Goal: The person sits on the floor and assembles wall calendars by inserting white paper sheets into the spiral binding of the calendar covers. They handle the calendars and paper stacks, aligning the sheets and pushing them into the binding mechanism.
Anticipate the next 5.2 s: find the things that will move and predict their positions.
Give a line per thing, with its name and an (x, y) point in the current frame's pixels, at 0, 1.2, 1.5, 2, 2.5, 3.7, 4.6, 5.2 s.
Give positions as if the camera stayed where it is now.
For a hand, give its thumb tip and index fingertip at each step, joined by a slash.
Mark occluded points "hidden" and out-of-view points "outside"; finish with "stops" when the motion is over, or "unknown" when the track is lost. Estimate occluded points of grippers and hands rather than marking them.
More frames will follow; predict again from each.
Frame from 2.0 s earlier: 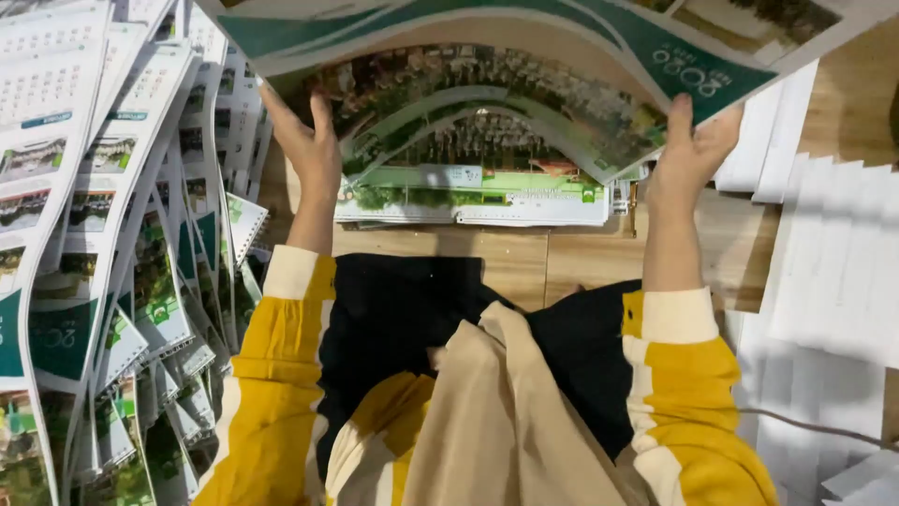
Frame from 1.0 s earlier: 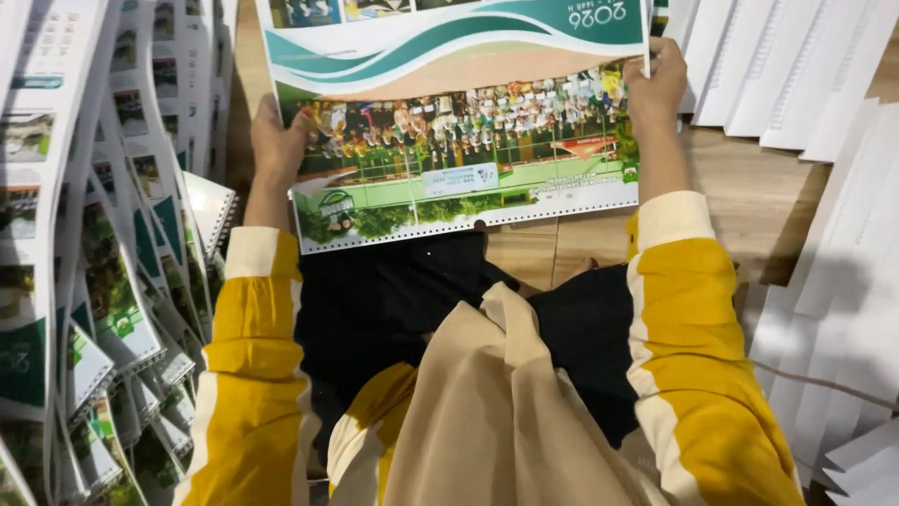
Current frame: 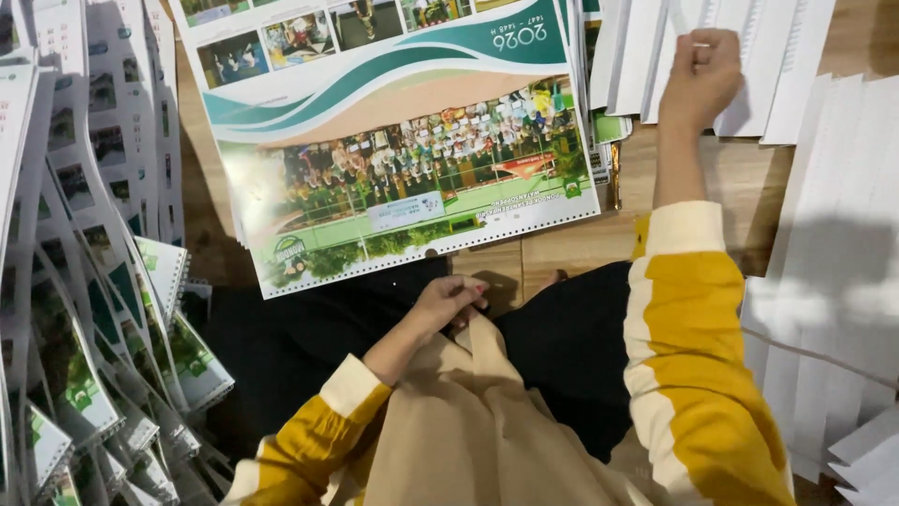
2026 wall calendar with green cover: (393, 105) (396, 119) (396, 120) (397, 123) (398, 126) (390, 125) (390, 123) (403, 123)
white wire binding coil: (680, 22) (511, 232) (511, 232) (515, 231) (518, 233) (514, 237) (516, 233) (522, 237)
left hand: (479, 287)/(486, 289) (490, 234)/(493, 237) (488, 236)/(486, 243) (483, 238)/(481, 245) (476, 242)/(481, 248) (479, 238)/(468, 250) (479, 242)/(466, 250) (474, 239)/(458, 244)
right hand: (687, 39)/(695, 38) (569, 205)/(586, 209) (567, 201)/(583, 206) (573, 202)/(579, 204) (576, 204)/(584, 205) (570, 205)/(571, 210) (566, 207)/(576, 209) (575, 209)/(580, 216)

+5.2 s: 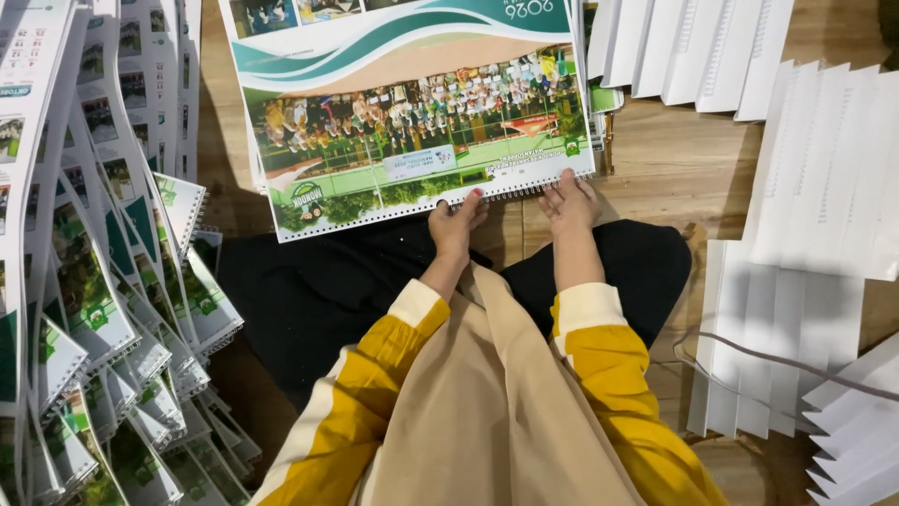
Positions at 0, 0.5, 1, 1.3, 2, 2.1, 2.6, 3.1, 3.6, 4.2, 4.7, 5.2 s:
2026 wall calendar with green cover: (407, 87) (415, 78) (418, 65) (431, 48) (413, 86) stops
white wire binding coil: (520, 191) (543, 189) (547, 181) (548, 183) (523, 188) (523, 188) (523, 188) (523, 188) (518, 183) stops
white wire binding coil: hidden hidden hidden (699, 25) (458, 200) (424, 204) (401, 230) (393, 227) (392, 221) stops
left hand: (476, 192)/(458, 203) (487, 193)/(470, 211) (489, 193)/(484, 207) (487, 203)/(493, 218) (415, 203)/(413, 170) (390, 206)/(394, 207) (385, 239)/(379, 234) (374, 234)/(376, 235) (371, 225)/(375, 226) (371, 222)/(378, 225) (376, 223)/(381, 225) (369, 224)/(373, 226)
right hand: (567, 168)/(571, 178) (672, 133)/(670, 127) (672, 86)/(681, 93) (671, 85)/(676, 78) (535, 208)/(531, 198) (507, 198)/(505, 193) (470, 205)/(464, 202) (446, 205)/(446, 206) (437, 198)/(443, 209) stops

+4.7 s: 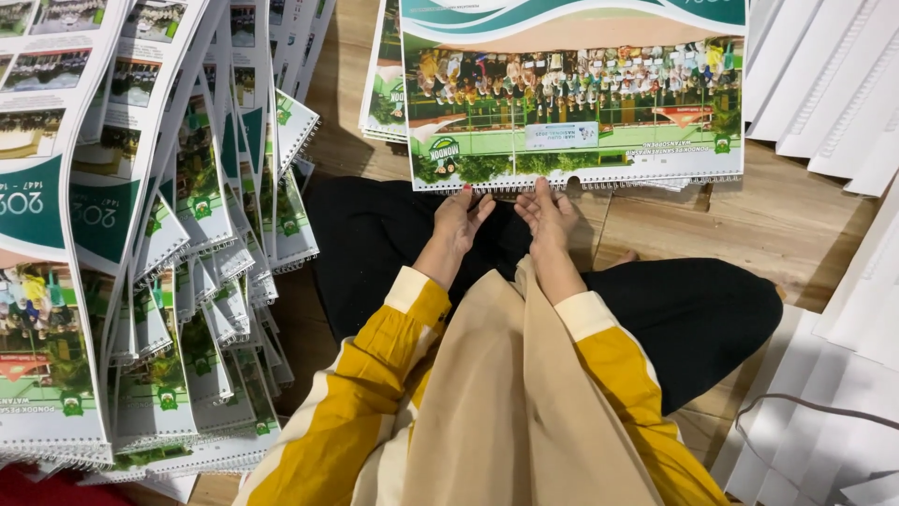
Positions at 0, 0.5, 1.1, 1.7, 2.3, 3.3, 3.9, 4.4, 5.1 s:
2026 wall calendar with green cover: (573, 67) (573, 67) (574, 68) (573, 70) (571, 63) (586, 62) (591, 56) (586, 58) (578, 43)
white wire binding coil: (663, 183) (664, 180) (665, 180) (663, 181) (672, 176) (700, 171) (699, 170) (697, 171) (685, 183)
left hand: (468, 188)/(469, 193) (466, 185)/(466, 189) (469, 183)/(471, 191) (468, 181)/(467, 192) (461, 188)/(451, 181) (442, 180)/(446, 189) (470, 179)/(451, 188) (466, 178)/(459, 197) (473, 182)/(447, 183)
right hand: (542, 178)/(542, 194) (541, 179)/(540, 192) (543, 178)/(541, 193) (539, 174)/(542, 192) (542, 177)/(547, 187) (566, 171)/(571, 181) (565, 170)/(573, 183) (563, 173)/(570, 184) (573, 177)/(576, 183)

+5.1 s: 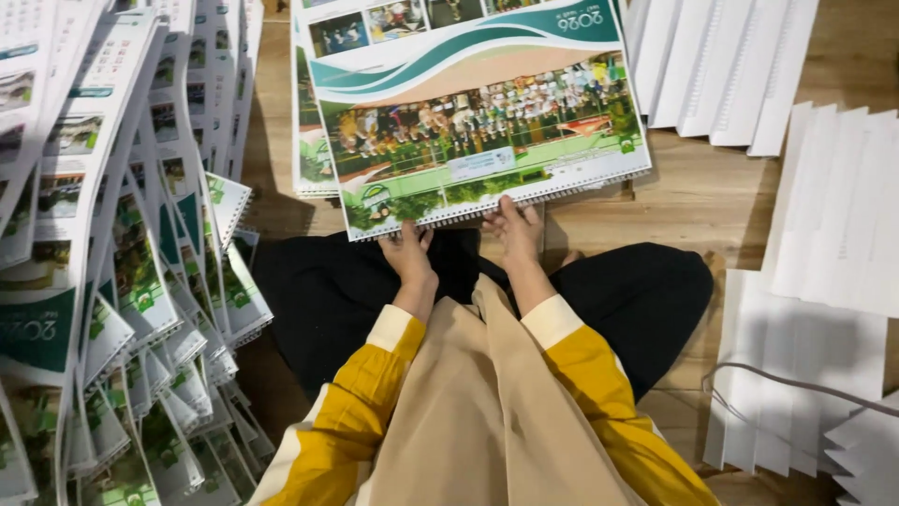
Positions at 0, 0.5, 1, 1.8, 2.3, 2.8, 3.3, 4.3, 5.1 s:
2026 wall calendar with green cover: (471, 84) (453, 82) (424, 81) (201, 144) (174, 140) (130, 134) stops
2026 wall calendar with green cover: (312, 134) (312, 134) (312, 134) (312, 134) (312, 134) (458, 59) (450, 69) (430, 64) (409, 57)
white wire binding coil: (583, 188) (538, 211) (487, 245) hidden hidden hidden hidden hidden hidden
white wire binding coil: (424, 226) (384, 231) (319, 231) hidden hidden hidden hidden hidden hidden
left hand: (412, 222)/(390, 227) (401, 219)/(393, 222) (413, 220)/(385, 231) outside unknown
right hand: (502, 199)/(507, 203) (585, 172)/(600, 168) (559, 220)/(572, 212) (596, 183)/(615, 166) (605, 172)/(608, 163) (629, 130)/(631, 123) (637, 148)/(619, 157) (606, 175)/(609, 188) (592, 181)/(590, 187)

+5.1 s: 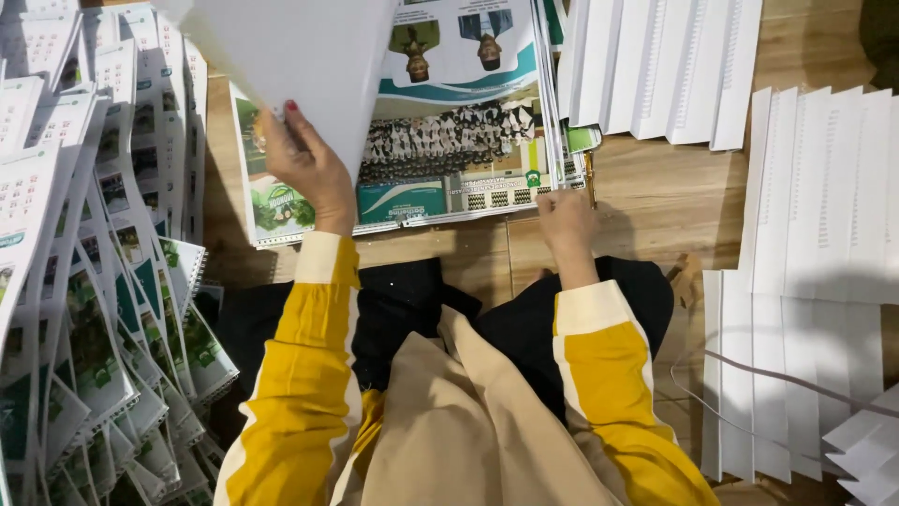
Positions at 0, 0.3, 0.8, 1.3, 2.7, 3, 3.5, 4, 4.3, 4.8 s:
2026 wall calendar with green cover: (351, 91) (376, 92) (392, 97) (366, 90) (397, 85) (397, 83) (426, 211) (419, 206) (424, 132) (377, 19)
left hand: (297, 113)/(292, 99) (372, 116)/(372, 99) (483, 195)/(496, 167) (318, 100)/(294, 74) (467, 162)/(468, 164) (458, 164)/(462, 165) (439, 373)/(468, 308) (272, 262)/(264, 249) (213, 201)/(199, 165) (201, 102)/(144, 99)
right hand: (542, 198)/(542, 203) (541, 197)/(550, 198) (555, 164)/(557, 160) (560, 196)/(552, 213) (574, 160)/(558, 159) (581, 159)/(558, 160) (560, 179)/(568, 179) (552, 186)/(580, 160) (649, 94)/(672, 63) (585, 48)/(609, 27)

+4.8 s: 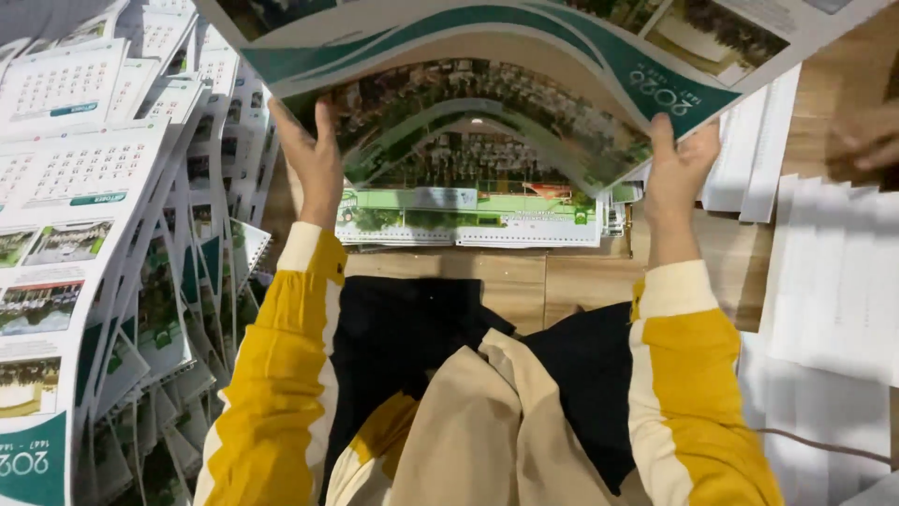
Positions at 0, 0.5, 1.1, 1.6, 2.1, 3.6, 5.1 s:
2026 wall calendar with green cover: (492, 56) (495, 81) (465, 149) (473, 149) (475, 155) (467, 138) (467, 138)
left hand: (320, 100)/(267, 90) (310, 76)/(267, 65) (343, 156)/(331, 150) (342, 163)/(302, 148) (363, 237)/(318, 241) (747, 407)/(751, 404) (523, 268)/(522, 268)
right hand: (666, 107)/(690, 93) (690, 73)/(744, 54) (596, 131)/(606, 114) (611, 135)/(632, 123) (608, 225)/(618, 228) (708, 86)/(691, 86) (613, 244)/(616, 246)

